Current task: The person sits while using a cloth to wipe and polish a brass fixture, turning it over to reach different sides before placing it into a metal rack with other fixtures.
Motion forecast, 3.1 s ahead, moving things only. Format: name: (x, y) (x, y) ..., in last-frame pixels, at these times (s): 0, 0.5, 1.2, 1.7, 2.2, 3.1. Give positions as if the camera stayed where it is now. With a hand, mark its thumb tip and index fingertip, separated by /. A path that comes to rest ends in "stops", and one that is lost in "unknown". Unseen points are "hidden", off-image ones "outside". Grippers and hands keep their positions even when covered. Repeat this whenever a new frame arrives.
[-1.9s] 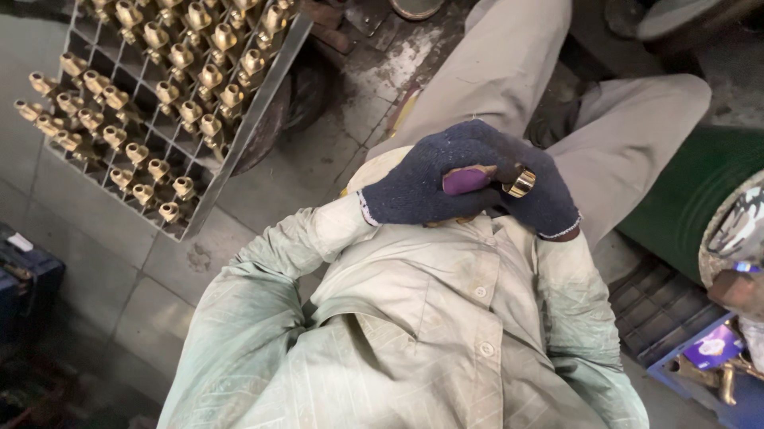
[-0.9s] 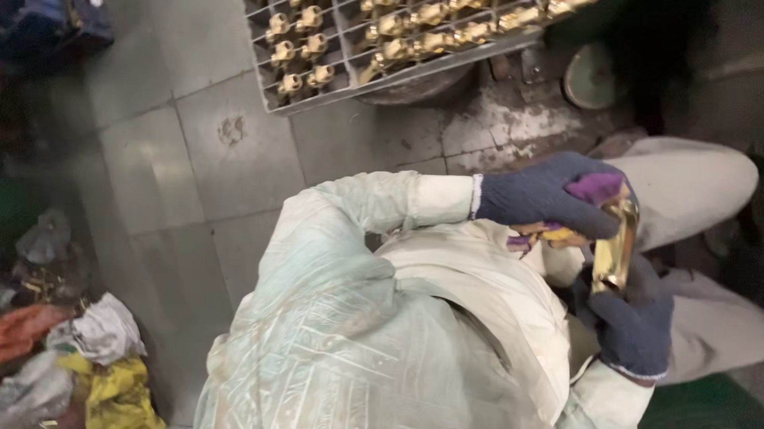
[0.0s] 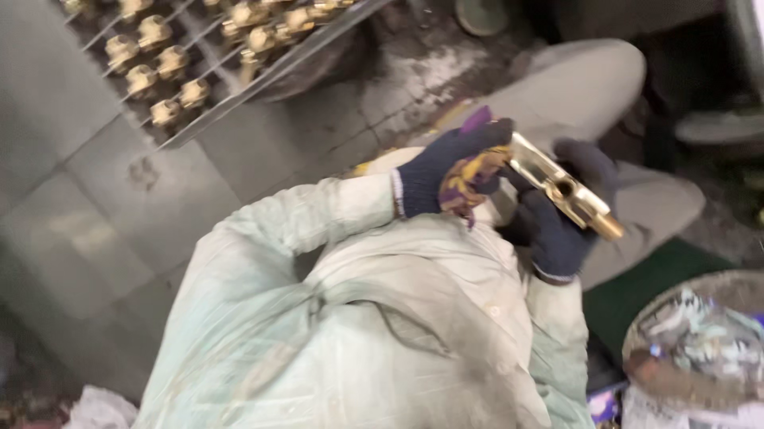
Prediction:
brass faucet body: (559, 186) (557, 180) (531, 206) (529, 193) (529, 202) (532, 188)
left hand: (495, 138)/(502, 150) (481, 140)/(495, 155) (509, 153)/(528, 142) (509, 186)/(524, 159) (491, 186)/(517, 160) (501, 173)/(514, 149)
right hand: (531, 197)/(572, 166) (530, 183)/(565, 152) (506, 203)/(515, 186) (530, 187)/(558, 172) (524, 223)/(554, 195) (559, 191)/(575, 181)

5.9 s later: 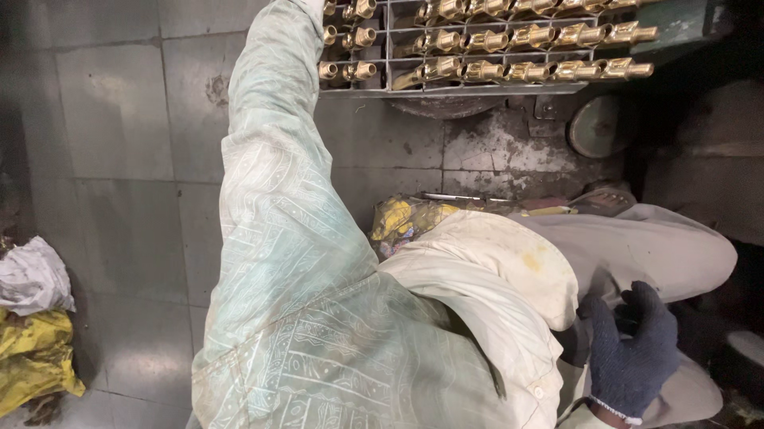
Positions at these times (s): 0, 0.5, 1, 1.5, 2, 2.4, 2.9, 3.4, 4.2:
brass faucet body: hidden hidden hidden hidden outside (619, 384) (592, 400) (598, 398) (604, 402)
purple and yellow cloth: hidden hidden hidden outside outside (672, 348) (602, 266) (612, 255) (604, 340)
right hand: (589, 302)/(634, 296) (587, 301)/(632, 295) (581, 302)/(621, 290) (577, 289)/(621, 274) (604, 306)/(656, 293) (576, 389)/(569, 365) (569, 405)/(600, 415) (581, 401)/(612, 426) (588, 409)/outside

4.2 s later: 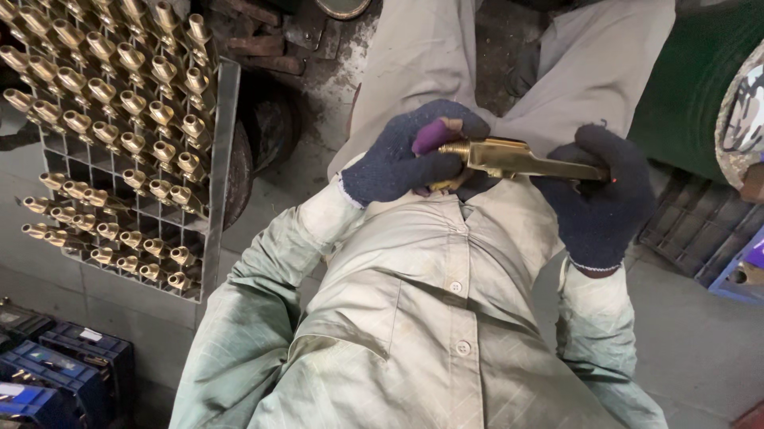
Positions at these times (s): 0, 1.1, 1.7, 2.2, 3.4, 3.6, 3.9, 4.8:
brass faucet body: (519, 160) (576, 106) (521, 153) (486, 148) (525, 148) (533, 154) (524, 152) (546, 160)
purple and yellow cloth: (438, 145) (441, 166) (470, 145) (434, 139) (474, 130) (486, 135) (480, 128) (456, 159)
left hand: (455, 162)/(476, 133) (452, 137)/(464, 132) (491, 136)/(506, 111) (450, 119)/(461, 103) (497, 95)/(504, 99) (507, 102)/(514, 105) (499, 97)/(507, 95) (474, 140)/(483, 129)
right hand: (537, 167)/(585, 141) (494, 157)/(550, 83) (494, 222)/(539, 105) (553, 192)/(551, 108) (493, 213)/(539, 153) (497, 216)/(547, 159) (493, 214)/(547, 159) (553, 179)/(605, 162)

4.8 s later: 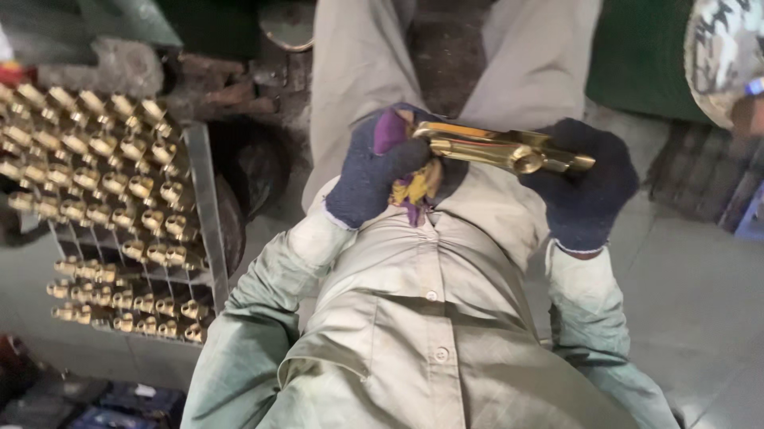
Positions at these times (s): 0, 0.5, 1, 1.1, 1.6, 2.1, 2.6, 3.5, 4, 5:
brass faucet body: (499, 149) (479, 109) (475, 9) (476, 2) outside outside outside outside (507, 70) (494, 136)
purple and yellow cloth: (409, 169) (394, 139) (408, 48) (409, 41) (418, 32) (421, 24) (425, 19) (429, 18) (441, 67) (443, 115)
left hand: (420, 149)/(430, 135) (407, 127)/(416, 85) (423, 28)/(424, 17) (424, 20)/(426, 10) (430, 7)/outside outside outside outside (449, 32)/(463, 18) (453, 86)/(464, 62)
right hand: (515, 164)/(560, 136) (505, 118)/(538, 89) (509, 25)/outside (511, 20)/outside (517, 4)/outside outside (523, 4)/outside (523, 2)/outside (521, 114)/(550, 79) (480, 198)/(525, 141)

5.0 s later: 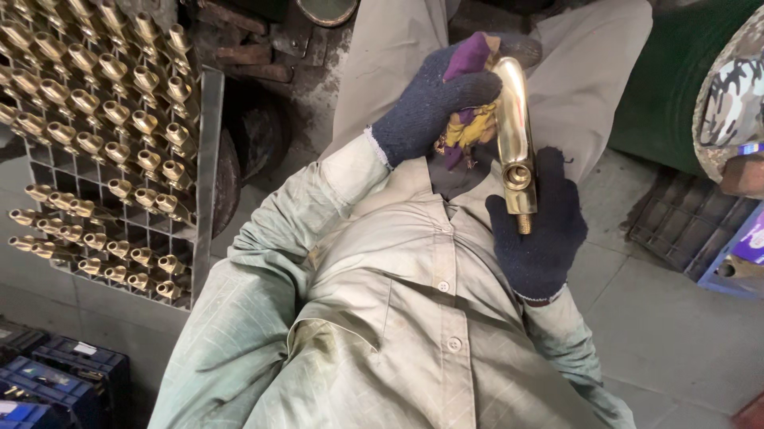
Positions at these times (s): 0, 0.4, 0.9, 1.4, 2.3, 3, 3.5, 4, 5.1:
brass faucet body: (516, 143) (511, 142) (535, 107) (530, 111) (524, 143) (494, 133) (370, 79) (422, 74) (395, 78)
purple and yellow cloth: (469, 113) (465, 112) (497, 140) (488, 143) (479, 166) (454, 154) (353, 114) (394, 104) (373, 102)
brown polishing compound bar: (743, 175) (743, 175) (743, 175) (743, 175) (743, 175) (743, 175) (751, 176) hidden (607, 9)
left hand: (487, 85)/(500, 66) (480, 87)/(493, 70) (530, 185)/(546, 124) (515, 184)/(523, 147) (505, 205)/(524, 160) (477, 199)/(490, 155) (385, 131)/(387, 103) (428, 129)/(431, 87) (404, 123)/(401, 98)
right hand: (489, 202)/(546, 153) (490, 199)/(553, 152) (511, 174)/(594, 144) (501, 195)/(576, 138) (576, 119)/(579, 82) (657, 149)/(671, 131) (734, 173)/outside (730, 124)/(752, 117) (580, 38)/(594, 23)

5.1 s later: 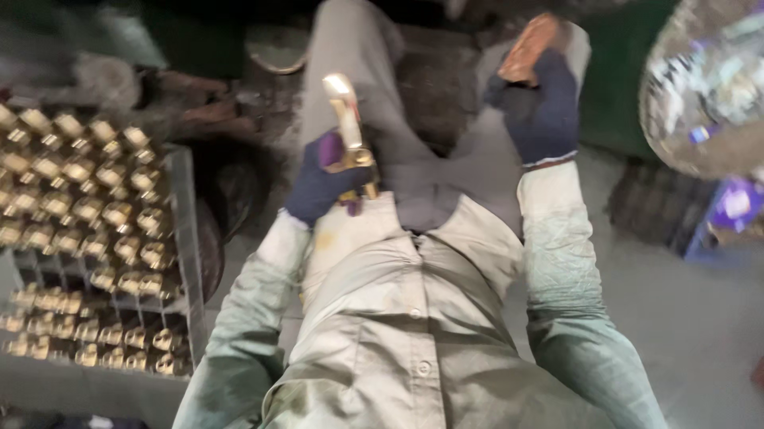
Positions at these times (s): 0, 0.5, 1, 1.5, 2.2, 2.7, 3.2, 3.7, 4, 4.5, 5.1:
brass faucet body: (351, 133) (381, 144) (480, 108) (502, 147) (462, 116) (461, 52) (459, 49) (463, 47) (468, 49) (466, 48) (476, 58)
purple and yellow cloth: (334, 158) (362, 172) (451, 143) (432, 122) (436, 123) (438, 54) (441, 46) (449, 51) (453, 54) (449, 55) (454, 61)
brown polishing compound bar: (529, 50) (699, 161) hidden hidden (700, 153) stops
left hand: (367, 173)/(360, 150) (396, 194)/(393, 166) (491, 176)/(502, 123) (450, 96)/(449, 65) (443, 99)/(451, 96) (435, 26)/(446, 32) (436, 25)/(469, 32) (441, 28)/(470, 30) (447, 29)/(466, 26) (445, 30)/(464, 30) (451, 29)/(472, 35)
right hand: (513, 74)/(523, 59) (672, 155)/(708, 151) (675, 119)/(695, 100) (479, 185)/(477, 151) (443, 164)/(445, 159) (446, 64)/(448, 72) (448, 53)/(447, 56) (448, 54)/(451, 68) (454, 52)/(456, 65) (458, 53)/(460, 66) (468, 57)/(469, 80)

